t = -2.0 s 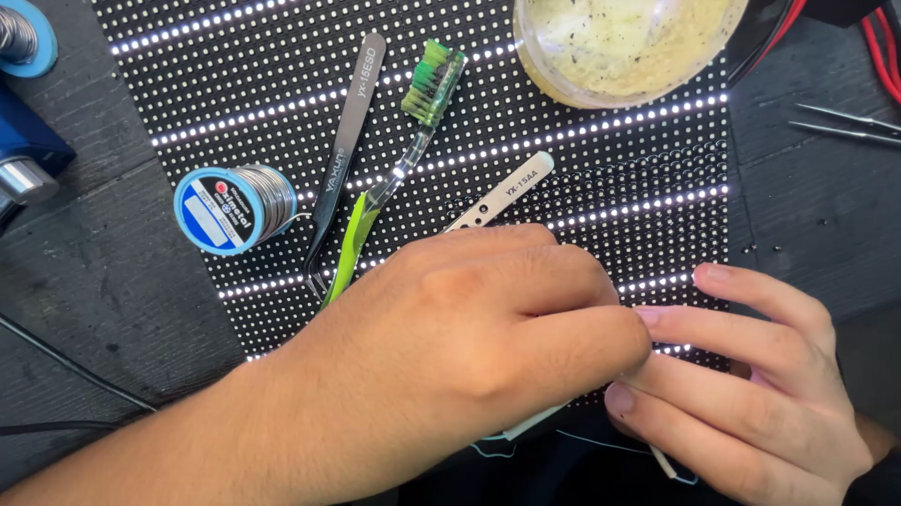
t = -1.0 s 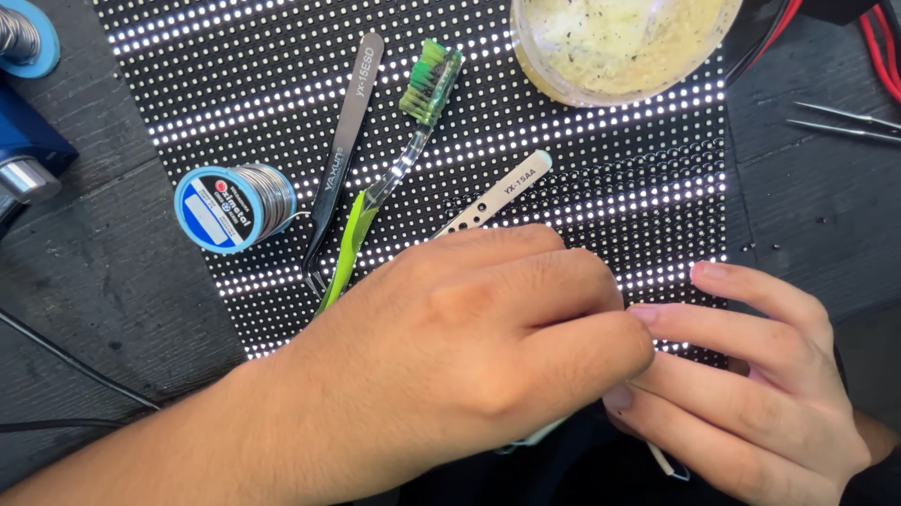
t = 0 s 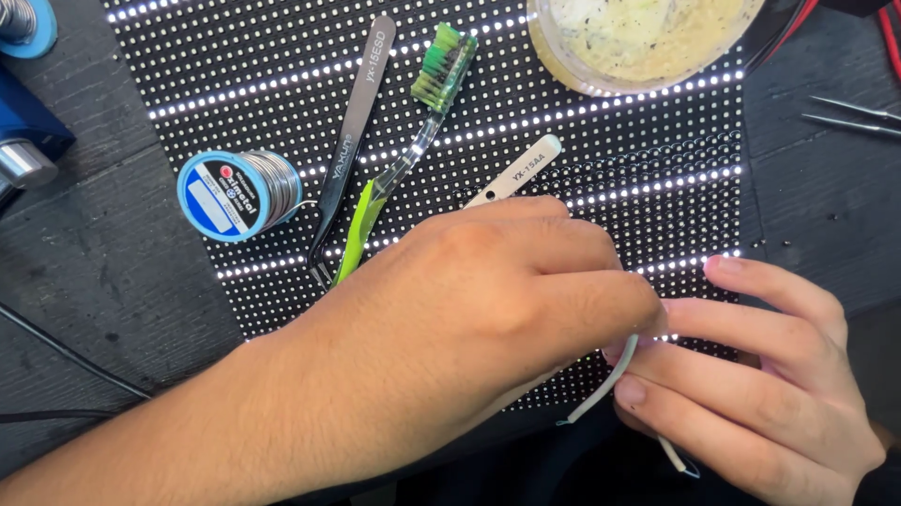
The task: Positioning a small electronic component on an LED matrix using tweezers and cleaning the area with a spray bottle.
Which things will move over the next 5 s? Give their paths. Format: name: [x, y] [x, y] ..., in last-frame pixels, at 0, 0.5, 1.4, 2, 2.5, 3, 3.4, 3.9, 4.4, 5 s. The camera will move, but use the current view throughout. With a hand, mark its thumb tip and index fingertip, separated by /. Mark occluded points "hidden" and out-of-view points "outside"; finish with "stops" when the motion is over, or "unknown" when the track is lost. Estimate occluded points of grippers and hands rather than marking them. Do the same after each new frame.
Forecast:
left hand: [615, 331]/[604, 334] [610, 332]/[616, 338] [602, 323]/[600, 337] [603, 329]/[613, 338] [602, 326]/[593, 341] [598, 333]/[593, 338] [593, 334]/[599, 335] [593, 332]/[581, 337] [588, 332]/[594, 334] [600, 337]/[593, 338]
right hand: [629, 401]/[631, 382] [637, 400]/[631, 386] [629, 394]/[630, 384] [633, 405]/[630, 386] [630, 396]/[625, 387] [644, 413]/[625, 387] [650, 417]/[623, 392] [650, 420]/[625, 390] [642, 406]/[622, 390] [648, 412]/[625, 392]

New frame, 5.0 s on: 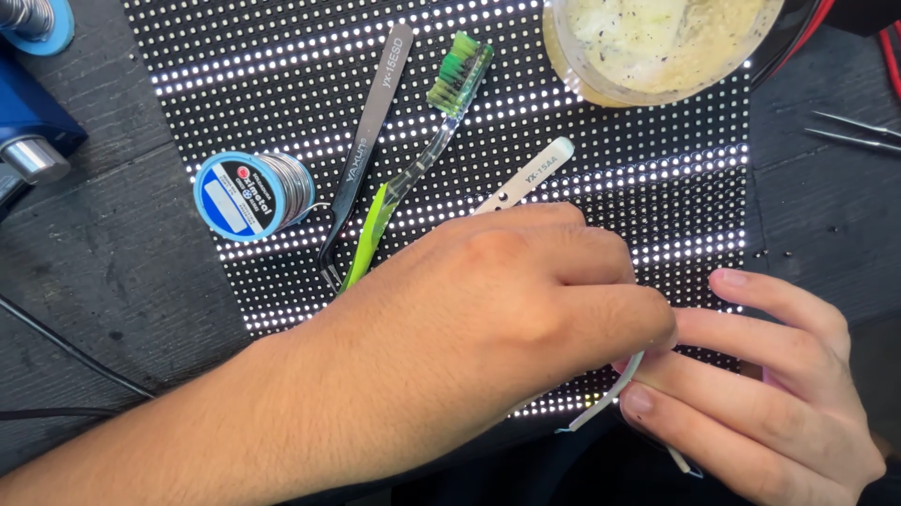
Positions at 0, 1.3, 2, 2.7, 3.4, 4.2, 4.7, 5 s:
white jumper wire with probe tips: [617, 389] [636, 381] [634, 382] [633, 385] [636, 384] [635, 381] [633, 382] [629, 386]
left hand: [616, 342]/[609, 343] [646, 333]/[635, 336] [634, 335]/[638, 339] [628, 336]/[632, 340] [643, 325]/[631, 337] [629, 335]/[629, 327] [625, 330]/[621, 333] [626, 339]/[622, 334]
right hand: [659, 417]/[635, 396] [667, 421]/[651, 391] [661, 415]/[646, 389] [657, 411]/[654, 392] [654, 411]/[666, 392] [648, 410]/[669, 395] [655, 418]/[669, 395] [647, 420]/[659, 398]

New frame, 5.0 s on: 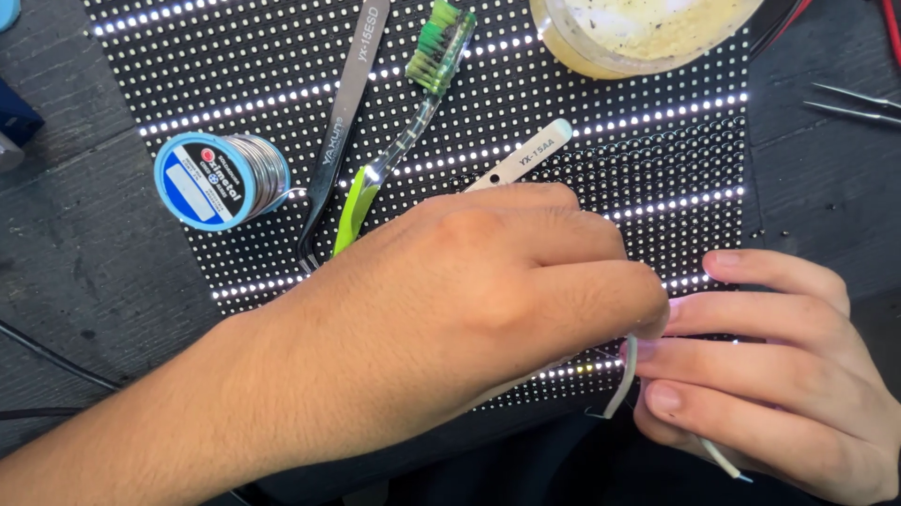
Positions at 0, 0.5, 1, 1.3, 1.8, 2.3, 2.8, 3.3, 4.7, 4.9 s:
left hand: [626, 327]/[621, 321] [597, 320]/[588, 335] [602, 321]/[586, 337] [592, 315]/[572, 335] [600, 325]/[588, 339] [604, 321]/[584, 339] [597, 323]/[584, 336] [604, 317]/[576, 345] [587, 317]/[577, 340] [592, 324]/[579, 338]
right hand: [647, 411]/[660, 387] [628, 398]/[636, 388] [637, 400]/[639, 391] [635, 402]/[638, 388] [629, 395]/[638, 388] [637, 400]/[639, 386] [635, 402]/[637, 385] [636, 400]/[638, 387] [627, 397]/[633, 387] [636, 402]/[634, 385]

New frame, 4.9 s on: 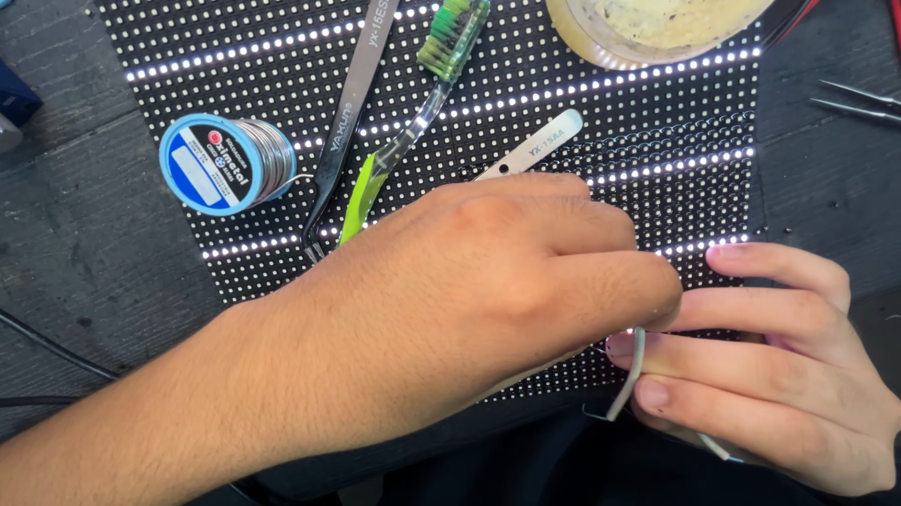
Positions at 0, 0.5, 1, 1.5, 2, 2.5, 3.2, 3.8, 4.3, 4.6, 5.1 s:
white jumper wire with probe tips: [635, 372] [635, 371] [635, 372] [635, 374] [634, 373] [635, 374] [635, 373] [642, 379] [692, 374] [729, 350] outside
left hand: [608, 310]/[597, 322] [611, 301]/[595, 324] [605, 310]/[593, 322] [611, 309]/[598, 328] [606, 315]/[594, 328] [617, 311]/[605, 331] [612, 313]/[604, 322] [635, 316]/[606, 328] [707, 313]/[719, 310] [726, 296]/[723, 309] unknown
right hand: [644, 392]/[644, 374] [640, 392]/[645, 378] [649, 397]/[645, 380] [643, 398]/[645, 380] [646, 400]/[643, 382] [639, 394]/[641, 384] [646, 400]/[643, 377] [652, 401]/[653, 379] [681, 383]/[703, 380] [680, 379]/[712, 365] [708, 423]/[768, 413]

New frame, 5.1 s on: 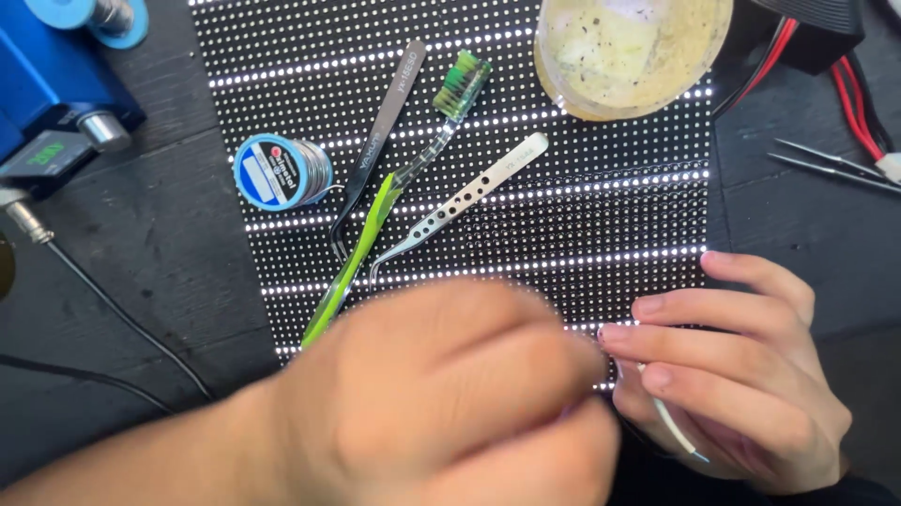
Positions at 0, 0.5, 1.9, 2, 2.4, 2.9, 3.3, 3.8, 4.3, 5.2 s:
white jumper wire with probe tips: [670, 424] [644, 387] [543, 370] [539, 369] [533, 368] stops
left hand: [595, 415]/[568, 416] [530, 396]/[520, 374] [481, 357]/[484, 350] [476, 353]/[480, 350] [472, 355]/[475, 346] [467, 361]/[471, 349] stops
right hand: [623, 387]/[664, 379] [590, 343]/[625, 343] [534, 340]/[558, 344] [532, 341]/[555, 343] [531, 335]/[554, 343] [530, 334]/[555, 344] [531, 334]/[553, 338] [530, 336]/[551, 337] [530, 331]/[551, 339] [531, 327]/[553, 339]

